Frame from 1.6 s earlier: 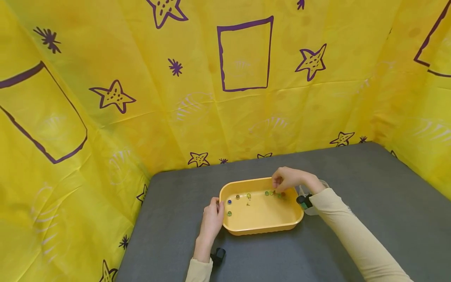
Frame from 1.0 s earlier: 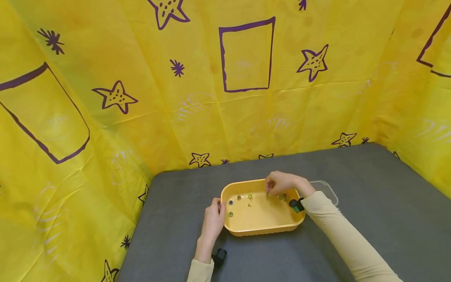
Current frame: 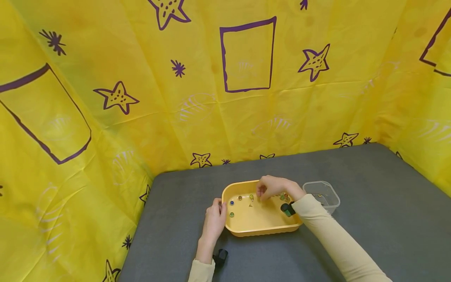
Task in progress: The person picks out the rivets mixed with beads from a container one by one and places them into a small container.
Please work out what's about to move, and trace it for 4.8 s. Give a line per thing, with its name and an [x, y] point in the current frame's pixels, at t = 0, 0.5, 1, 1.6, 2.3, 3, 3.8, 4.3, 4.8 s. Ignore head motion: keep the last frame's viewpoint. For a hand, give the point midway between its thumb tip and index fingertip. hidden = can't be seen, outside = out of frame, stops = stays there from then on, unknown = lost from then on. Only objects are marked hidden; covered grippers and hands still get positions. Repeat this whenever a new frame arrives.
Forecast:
right hand: [259, 201] [255, 202] [253, 204] [249, 206] stops

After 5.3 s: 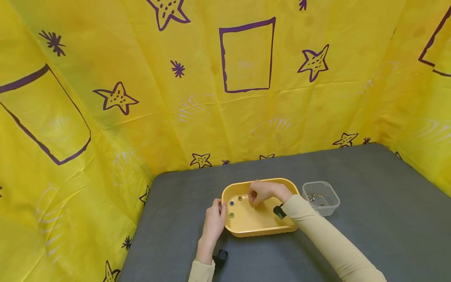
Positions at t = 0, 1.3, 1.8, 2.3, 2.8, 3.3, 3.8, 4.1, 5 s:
right hand: [253, 206] [263, 198] [267, 196] [272, 194] [277, 192] [280, 190] [283, 189] [286, 188] [292, 188]

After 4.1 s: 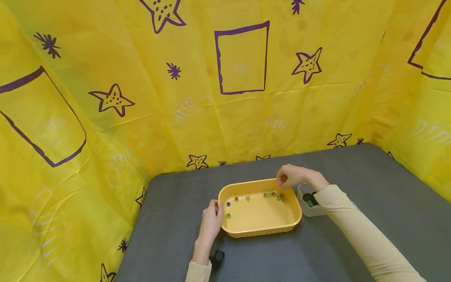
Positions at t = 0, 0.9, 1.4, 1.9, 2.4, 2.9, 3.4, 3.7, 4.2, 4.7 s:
small brass rivet: hidden hidden [289, 186] [293, 188] [297, 188] [300, 189] [304, 189] [306, 190] hidden hidden
right hand: [281, 188] [287, 188] [290, 187] [293, 187] [298, 187] [302, 188] [306, 189] [308, 190] [311, 192] [314, 193]

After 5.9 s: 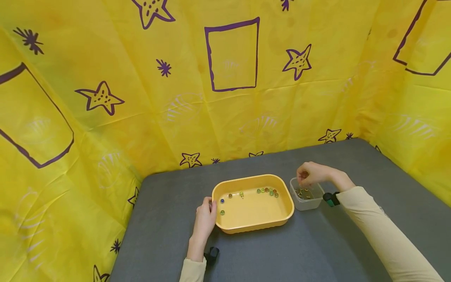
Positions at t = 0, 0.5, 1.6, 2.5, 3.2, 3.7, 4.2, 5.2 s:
right hand: [301, 186] [296, 184] [279, 183] [265, 188] [256, 191] [250, 194] [248, 196] [244, 198]

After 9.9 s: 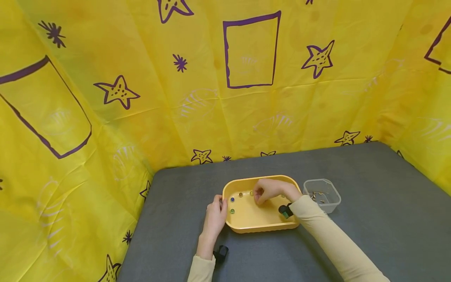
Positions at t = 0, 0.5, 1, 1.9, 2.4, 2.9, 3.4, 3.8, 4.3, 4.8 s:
small brass rivet: [256, 204] [260, 201] [266, 197] hidden hidden [295, 186] [303, 187] [307, 188] hidden hidden
right hand: [257, 204] [260, 202] [266, 198] [278, 192] [286, 189] [295, 187] [303, 188] [308, 190] [312, 191] [315, 191]

